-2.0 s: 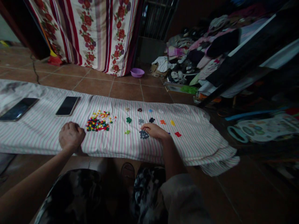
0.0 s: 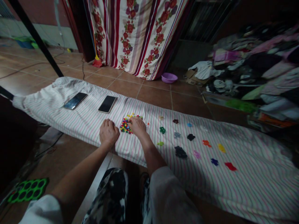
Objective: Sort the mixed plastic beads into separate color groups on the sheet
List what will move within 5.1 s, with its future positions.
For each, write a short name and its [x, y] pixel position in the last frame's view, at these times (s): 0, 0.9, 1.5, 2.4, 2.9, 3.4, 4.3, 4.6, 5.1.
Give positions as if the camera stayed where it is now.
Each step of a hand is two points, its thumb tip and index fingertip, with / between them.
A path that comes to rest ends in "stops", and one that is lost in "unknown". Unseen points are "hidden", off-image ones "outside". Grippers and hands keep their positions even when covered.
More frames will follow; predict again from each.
black bead: [129, 120] [130, 118] [136, 117] [190, 131] [195, 138] [194, 138] [192, 140] [192, 138] hidden
right hand: [130, 123]/[128, 123] [132, 121]/[129, 119] [139, 120]/[135, 119] [195, 134]/[190, 130] [199, 141]/[194, 139] [197, 142]/[192, 138] [198, 143]/[192, 140] [197, 142]/[191, 139] [201, 137]/[196, 133]

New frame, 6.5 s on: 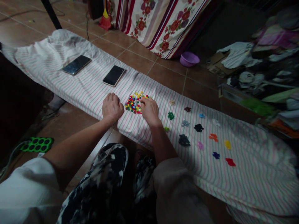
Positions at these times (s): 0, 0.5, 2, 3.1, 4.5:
gray bead: hidden [136, 101] [155, 99] [173, 111] hidden
right hand: [143, 104]/[140, 101] [140, 103]/[135, 102] [157, 100]/[154, 98] [177, 115]/[170, 111] [175, 107]/[170, 104]

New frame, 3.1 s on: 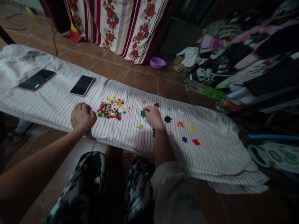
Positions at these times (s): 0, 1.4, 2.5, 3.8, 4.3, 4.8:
orange bead: [129, 108] [129, 108] [130, 106] [174, 113] [183, 125] [183, 124]
right hand: [148, 111]/[142, 110] [144, 105]/[140, 103] [131, 106]/[129, 107] [175, 114]/[172, 111] [188, 127]/[183, 124] [187, 126]/[183, 123]

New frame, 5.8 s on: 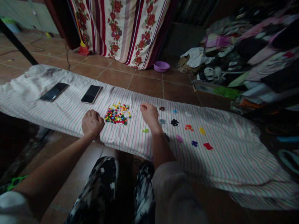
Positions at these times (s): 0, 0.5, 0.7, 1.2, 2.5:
right hand: [143, 107]/[140, 106] [130, 109]/[128, 108] [130, 109]/[129, 108] [130, 107]/[129, 106] [129, 111]/[127, 109]

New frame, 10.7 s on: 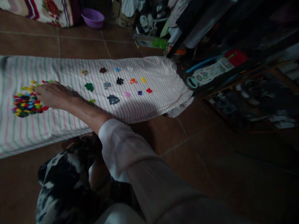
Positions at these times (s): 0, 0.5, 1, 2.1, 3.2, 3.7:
tan bead: hidden hidden hidden [50, 94] [87, 77] [88, 76]
right hand: [41, 94]/[43, 98] [40, 95]/[44, 99] [54, 91]/[48, 92] [57, 98]/[54, 99] [93, 79]/[88, 80] [93, 79]/[87, 80]

